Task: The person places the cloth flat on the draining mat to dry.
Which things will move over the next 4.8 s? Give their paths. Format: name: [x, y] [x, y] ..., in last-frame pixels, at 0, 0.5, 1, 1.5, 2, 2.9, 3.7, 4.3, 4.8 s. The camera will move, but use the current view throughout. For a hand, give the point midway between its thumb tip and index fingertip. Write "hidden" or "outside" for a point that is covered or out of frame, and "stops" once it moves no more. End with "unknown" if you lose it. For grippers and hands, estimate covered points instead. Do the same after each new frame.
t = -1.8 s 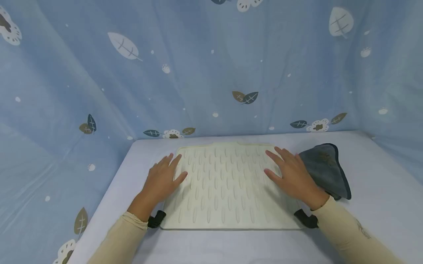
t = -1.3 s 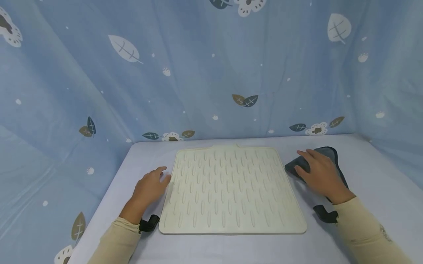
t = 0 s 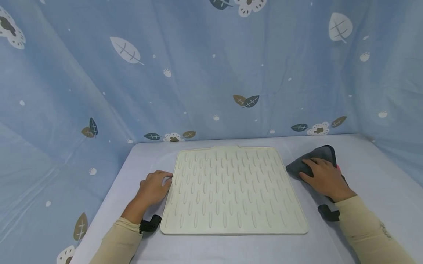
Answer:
pink and grey cloth with black trim: [319, 168] [317, 167] [316, 166] [313, 166] [311, 164] [296, 161] [267, 166] [241, 170] [233, 184]
right hand: [304, 169] [304, 170] [304, 171] [306, 170] [305, 166] [290, 165] [264, 173] [238, 176] [226, 190]

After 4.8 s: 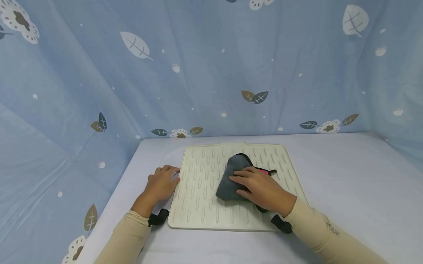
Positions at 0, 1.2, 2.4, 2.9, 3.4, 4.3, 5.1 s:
pink and grey cloth with black trim: [241, 180] [244, 184] [245, 183] [244, 184] [238, 184] [231, 186] [231, 191]
left hand: [177, 175] [177, 175] [226, 191] [224, 195] [211, 196] [196, 185] [197, 191]
right hand: [233, 187] [264, 192] [242, 208] [239, 213] [243, 216] stops

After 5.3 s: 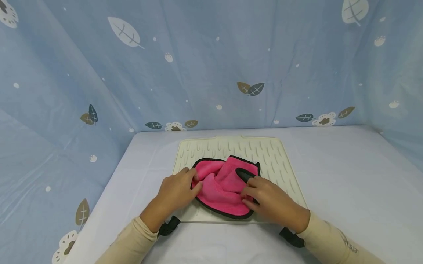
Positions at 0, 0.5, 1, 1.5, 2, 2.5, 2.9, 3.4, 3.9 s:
pink and grey cloth with black trim: [225, 186] [226, 188] [227, 191] [229, 194] [228, 195] [229, 195] [229, 195] [227, 196] [227, 188]
left hand: [196, 184] [199, 180] [191, 179] [188, 185] [197, 180] [199, 184] [199, 182] [193, 177] [183, 174]
right hand: [242, 203] [241, 193] [246, 194] [250, 200] [247, 192] [248, 196] [249, 199] [252, 201] [256, 193]

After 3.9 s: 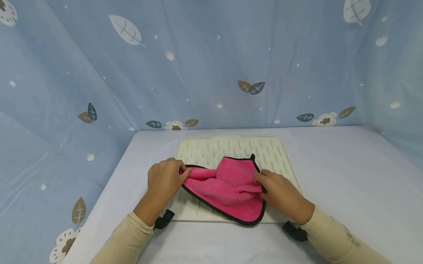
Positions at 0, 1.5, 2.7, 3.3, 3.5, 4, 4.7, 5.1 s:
left hand: [184, 173] [201, 185] [196, 184] [203, 183] [201, 181] [192, 172] [188, 176] [194, 177]
right hand: [257, 193] [255, 189] [258, 188] [258, 188] [259, 186] [260, 183] [261, 189] [260, 188]

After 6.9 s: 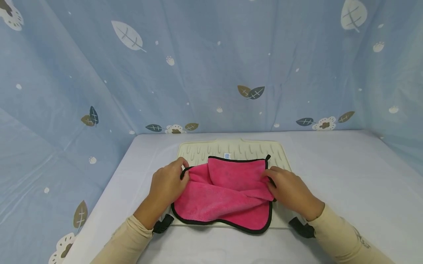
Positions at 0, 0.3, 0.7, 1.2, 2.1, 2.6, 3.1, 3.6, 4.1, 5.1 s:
left hand: [184, 171] [183, 171] [187, 174] [195, 177] [198, 181] [193, 178] [197, 180] [193, 172] [189, 167] [190, 179]
right hand: [263, 183] [265, 183] [263, 187] [264, 186] [265, 185] [268, 188] [266, 186] [268, 177] [270, 170] [267, 182]

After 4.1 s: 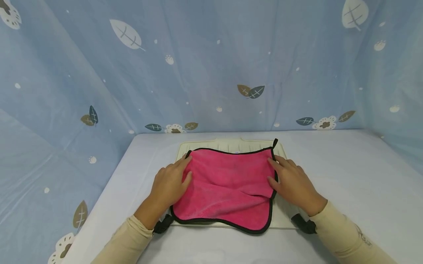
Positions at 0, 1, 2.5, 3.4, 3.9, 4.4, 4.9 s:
left hand: [189, 167] [190, 179] [190, 176] [187, 159] [188, 156] [188, 153] [188, 157]
right hand: [269, 170] [267, 182] [267, 177] [267, 156] [267, 153] [266, 150] [263, 153]

